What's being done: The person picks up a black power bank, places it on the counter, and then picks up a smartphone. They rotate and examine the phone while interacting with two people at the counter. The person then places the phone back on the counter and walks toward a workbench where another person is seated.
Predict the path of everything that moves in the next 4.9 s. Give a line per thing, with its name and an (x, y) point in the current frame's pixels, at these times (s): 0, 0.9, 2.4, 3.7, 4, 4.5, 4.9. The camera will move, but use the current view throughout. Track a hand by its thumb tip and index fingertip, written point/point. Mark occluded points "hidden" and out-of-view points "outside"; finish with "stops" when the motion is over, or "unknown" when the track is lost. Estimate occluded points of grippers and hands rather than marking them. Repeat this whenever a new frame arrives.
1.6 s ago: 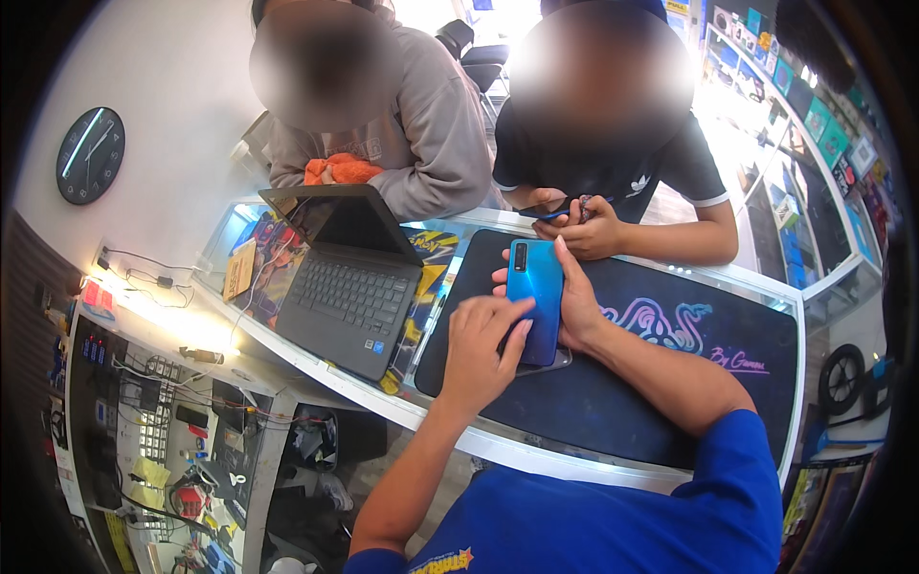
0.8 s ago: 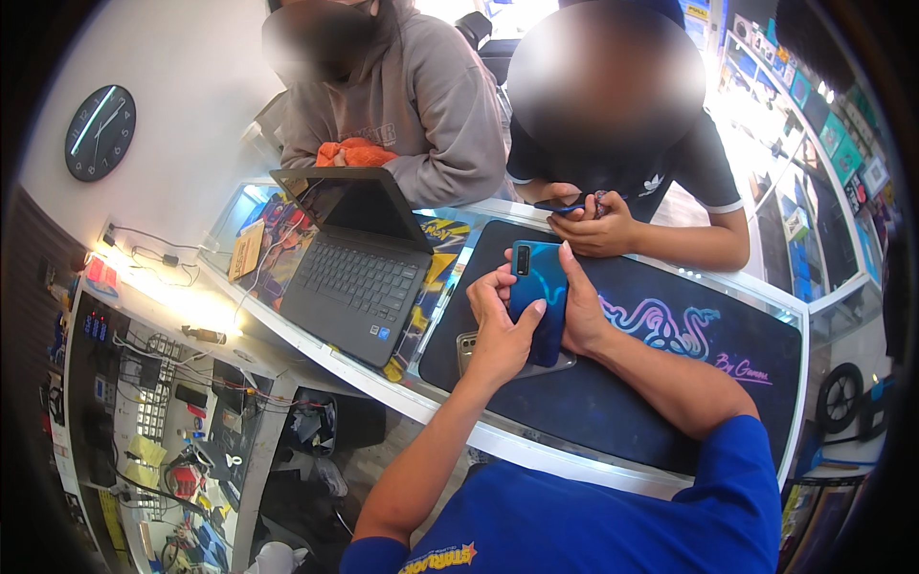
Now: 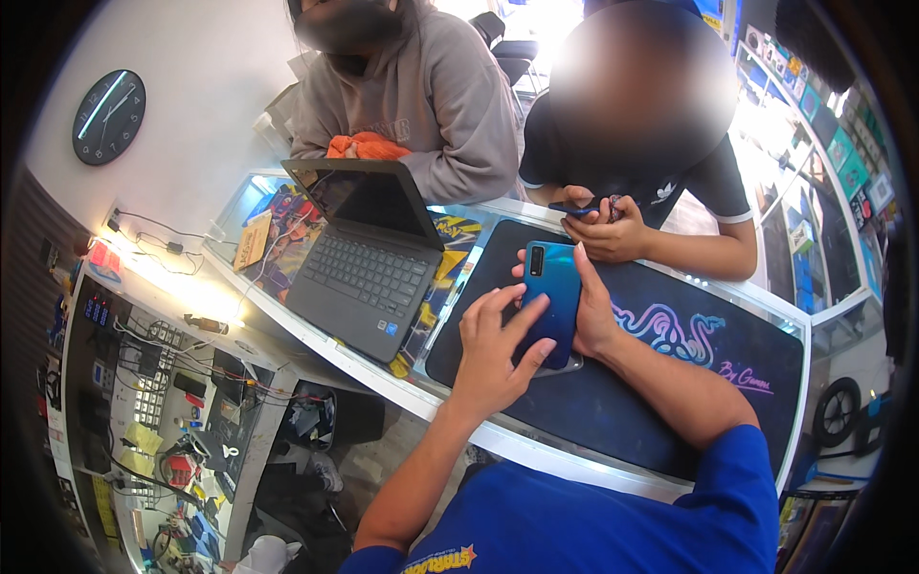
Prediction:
blue smartphone: (550, 301) (537, 303) (453, 351) (501, 295) (486, 308) (497, 307) (506, 300)
left hand: (548, 346)/(545, 348) (551, 352)/(502, 285) (400, 337)/(489, 317) (478, 293)/(475, 273) (486, 300)/(491, 273) (465, 293)/(487, 271) (471, 289)/(476, 269)
right hand: (582, 242)/(525, 254) (576, 258)/(510, 254) (496, 353)/(496, 350) (516, 304)/(489, 278) (508, 330)/(499, 271) (511, 320)/(506, 265) (529, 301)/(510, 266)

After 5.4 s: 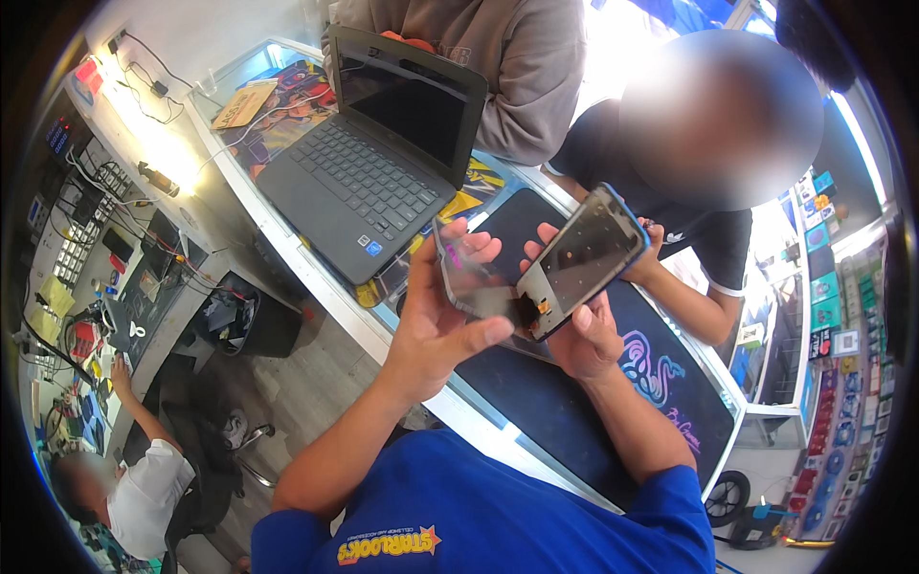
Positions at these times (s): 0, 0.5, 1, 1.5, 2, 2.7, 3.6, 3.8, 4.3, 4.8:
blue smartphone: (577, 264) (579, 282) (558, 273) (543, 270) (535, 275) (540, 275) (529, 283) (524, 286) (492, 283) (348, 311)
left hand: (506, 326)/(458, 223) (479, 386)/(421, 245) (468, 329)/(424, 228) (549, 266)/(493, 220) (563, 278)/(501, 224) (565, 284)/(505, 227) (543, 276)/(496, 233) (513, 260)/(500, 238) (477, 267)/(478, 258) (339, 304)/(354, 247)
right hand: (582, 309)/(561, 226) (557, 346)/(568, 231) (567, 319)/(549, 233) (586, 265)/(537, 242) (586, 264)/(539, 243) (586, 276)/(540, 260) (564, 273)/(513, 265) (547, 274)/(512, 261) (510, 295)/(510, 243) (584, 252)/(553, 289)

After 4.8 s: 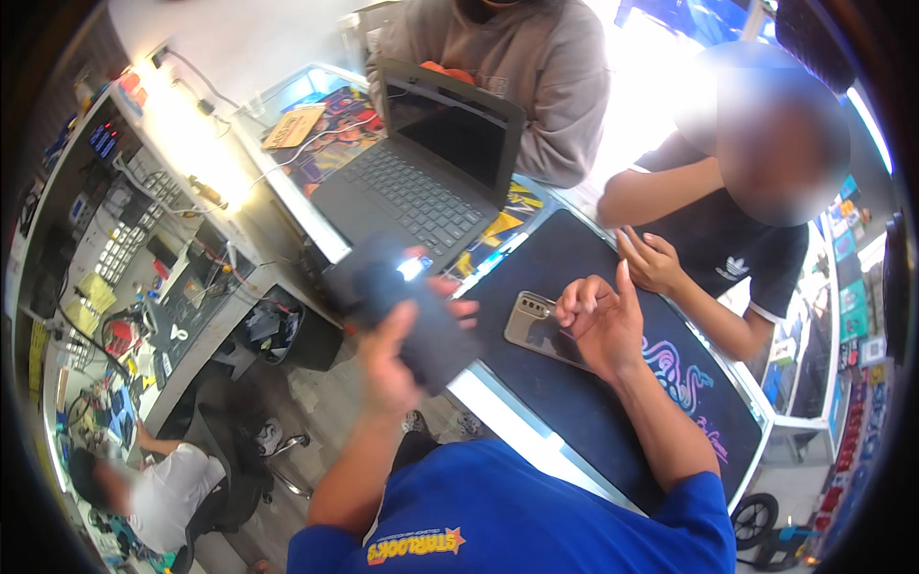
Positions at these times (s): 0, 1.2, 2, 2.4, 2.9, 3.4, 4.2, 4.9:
blue smartphone: (405, 314) (231, 493) (214, 461) (223, 443) (247, 423) (232, 399) (244, 393) (238, 392)
SIM ejector pin with red tag: hidden hidden hidden hidden (278, 377) (263, 355) (267, 378) (252, 384)
left hand: (399, 306)/(411, 259) (224, 488)/(227, 476) (208, 457)/(213, 436) (211, 435)/(223, 416) (224, 411)/(250, 395) (218, 370)/(250, 358) (234, 384)/(241, 355) (249, 400)/(223, 357)
right hand: (616, 265)/(588, 299) (250, 319)/(255, 315) (380, 319)/(384, 308) (376, 324)/(383, 319) (278, 380)/(281, 388) (254, 364)/(263, 376) (256, 376)/(263, 381) (246, 386)/(253, 383)

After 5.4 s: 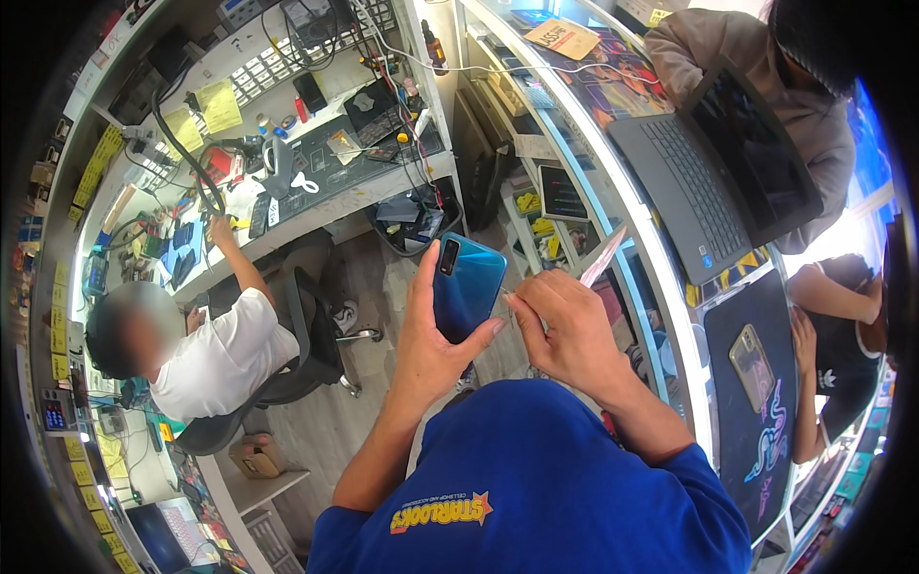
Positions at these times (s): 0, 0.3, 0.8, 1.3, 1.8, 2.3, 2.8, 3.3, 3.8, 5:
blue smartphone: (465, 291) (465, 289) (474, 297) (589, 344) (749, 428) (761, 416) (769, 418) (770, 423) (763, 440) hidden
left hand: (499, 326)/(435, 243) (493, 320)/(434, 244) (449, 282)/(481, 263) (573, 307)/(591, 285) (752, 375)/(750, 374) (766, 363)/(756, 365) (747, 366)/(743, 357) (749, 377)/(752, 354) (731, 353)/(738, 331) (263, 183)/(269, 185)
right hand: (516, 306)/(521, 302) (510, 299)/(514, 296) (495, 298)/(491, 286) (593, 343)/(592, 331) (764, 400)/(749, 389) (774, 386)/(760, 382) (785, 388)/(769, 381) (779, 395)/(784, 381) (788, 412)/(793, 402) (453, 254)/(461, 255)

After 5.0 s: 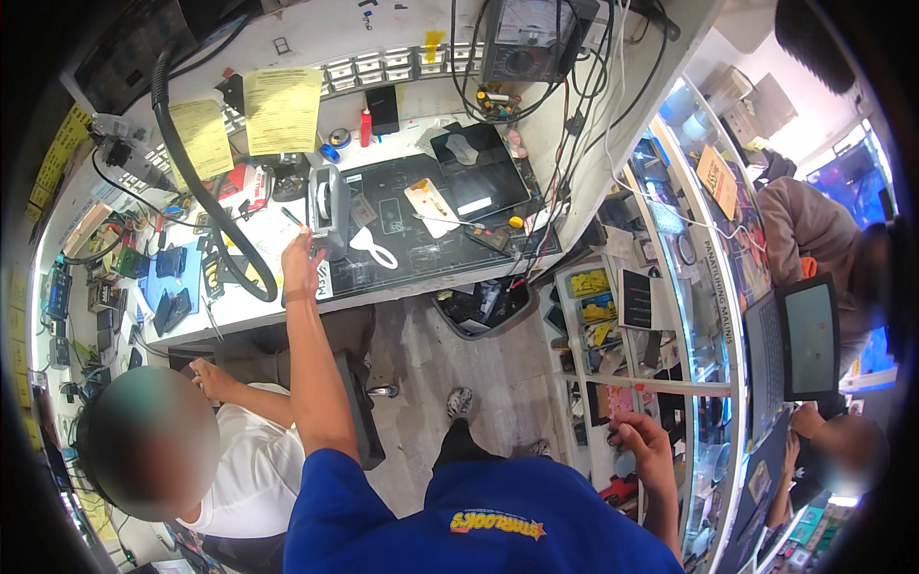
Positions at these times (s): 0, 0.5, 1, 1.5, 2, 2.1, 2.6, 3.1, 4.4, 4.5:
blue smartphone: hidden hidden hidden (756, 519) (756, 519) (756, 519) (756, 519) (756, 519) (727, 541) (708, 550)
piece of clear tape: hidden (320, 244) (507, 284) (738, 449) (762, 502) (767, 505) (764, 488) (755, 478) hidden hidden
left hand: (306, 228)/(311, 230) (321, 243)/(321, 250) (508, 300)/(505, 299) (729, 460)/(730, 455) (757, 502)/(761, 493) (761, 498)/(764, 485) (759, 491)/(756, 486) (749, 480)/(751, 474) (687, 566)/(696, 545) outside/(679, 555)
right hand: (621, 428)/(617, 421) (634, 431)/(628, 423) (647, 441)/(641, 426) (738, 465)/(732, 452) (764, 510)/(763, 507) (768, 510)/(766, 508) (767, 493)/(762, 492) (757, 482)/(757, 480) (719, 553)/(716, 525) (699, 563)/(695, 536)

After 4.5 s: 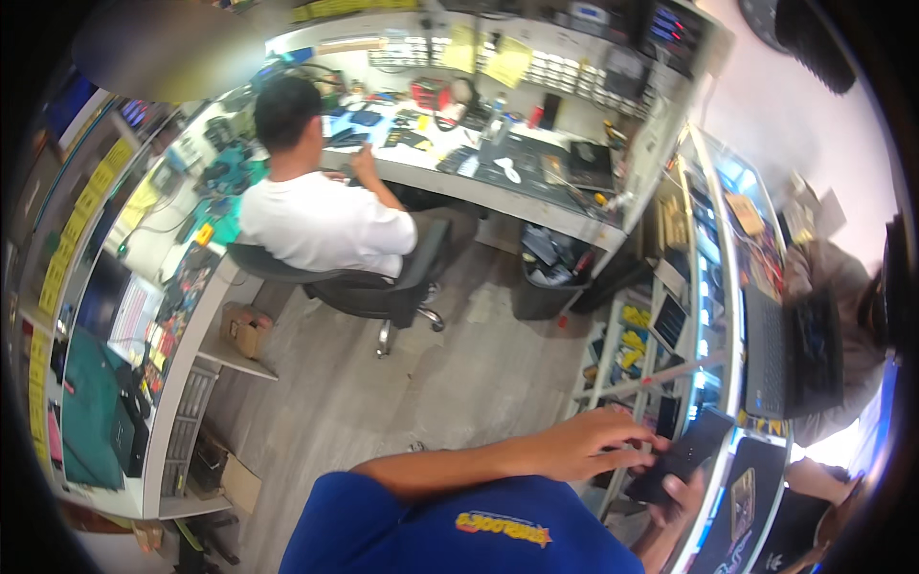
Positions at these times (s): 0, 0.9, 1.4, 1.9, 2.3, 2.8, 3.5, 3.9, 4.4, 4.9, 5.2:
blue smartphone: (682, 458) (204, 475) (159, 474) (125, 456) (115, 418) (142, 374) hidden hidden hidden hidden hidden
bubble-wrapped replacement screen: hidden hidden hidden (46, 287) (52, 259) (146, 366) (394, 355) (509, 285) (522, 199) (546, 203) (550, 201)
gray tape dispenser: (492, 141) (492, 141) (492, 141) (492, 141) (492, 141) (492, 141) (492, 141) (492, 141) (490, 138) (498, 138) (514, 135)
left hand: (629, 464)/(645, 436) (196, 476)/(201, 468) (153, 475)/(161, 473) (120, 455)/(124, 452) (109, 415)/(117, 409) (133, 365)/(151, 361) (377, 326)/(398, 325) (438, 279)/(448, 292) (489, 164)/(470, 156) (501, 149)/(487, 143) (517, 145)/(504, 137)
right hand: (666, 484)/(666, 444) (152, 362)/(157, 362) (43, 282)/(42, 277) (37, 280)/(37, 272) (43, 246)/(43, 244) (137, 339)/(147, 341) (389, 366)/(406, 356) (512, 289)/(513, 285) (532, 198)/(527, 200) (554, 204)/(548, 205) (558, 201)/(552, 203)

